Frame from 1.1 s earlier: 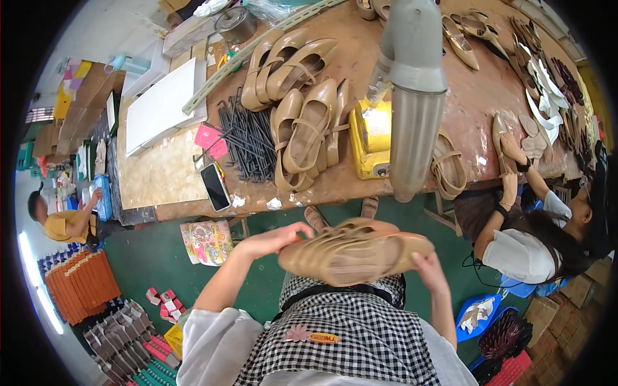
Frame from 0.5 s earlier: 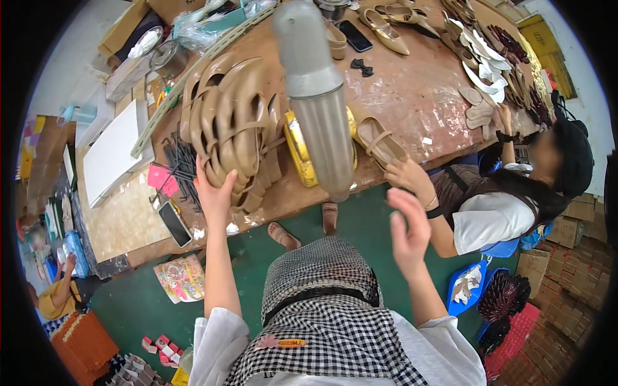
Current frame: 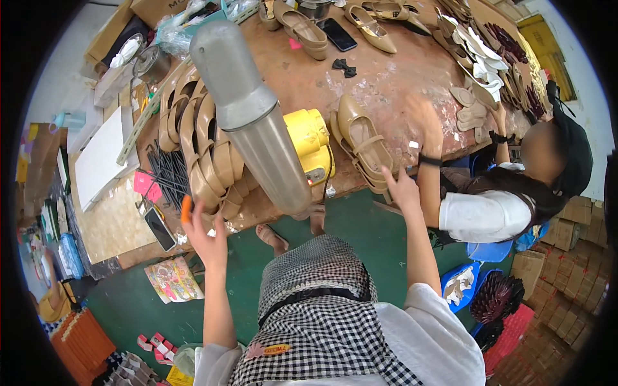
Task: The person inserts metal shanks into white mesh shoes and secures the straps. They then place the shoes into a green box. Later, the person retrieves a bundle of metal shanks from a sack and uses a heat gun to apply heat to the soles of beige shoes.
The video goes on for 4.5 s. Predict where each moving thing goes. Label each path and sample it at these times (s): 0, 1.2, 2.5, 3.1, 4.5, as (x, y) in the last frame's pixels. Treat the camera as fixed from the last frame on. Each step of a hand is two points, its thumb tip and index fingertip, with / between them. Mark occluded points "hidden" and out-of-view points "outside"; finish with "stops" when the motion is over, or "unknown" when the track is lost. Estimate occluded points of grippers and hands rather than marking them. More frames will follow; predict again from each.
small stack of beige strapped shoes: (363, 145) (291, 241) (304, 242) (320, 225) (143, 260)
left hand: (223, 216)/(203, 199) (260, 257)/(252, 234) (239, 231)/(273, 243) (255, 207)/(292, 225) (156, 289)/(146, 270)
right hand: (382, 175)/(391, 172) (359, 207)/(332, 204) (375, 206)/(352, 219) (395, 193)/(375, 215) (149, 277)/(151, 270)

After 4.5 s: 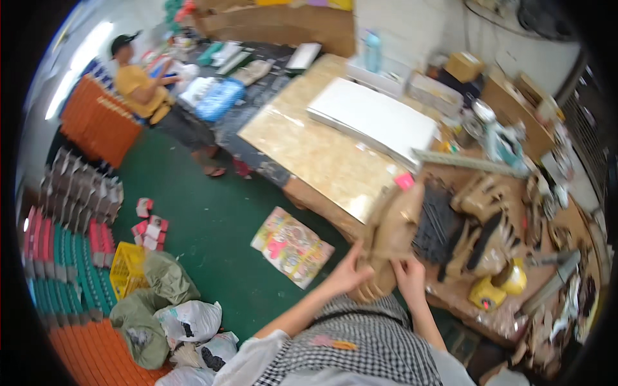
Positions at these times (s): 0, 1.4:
small stack of beige strapped shoes: (388, 238) (363, 178)
left hand: (371, 267)/(362, 240) (353, 187)/(354, 185)
right hand: (394, 259)/(396, 255) (420, 207)/(421, 203)

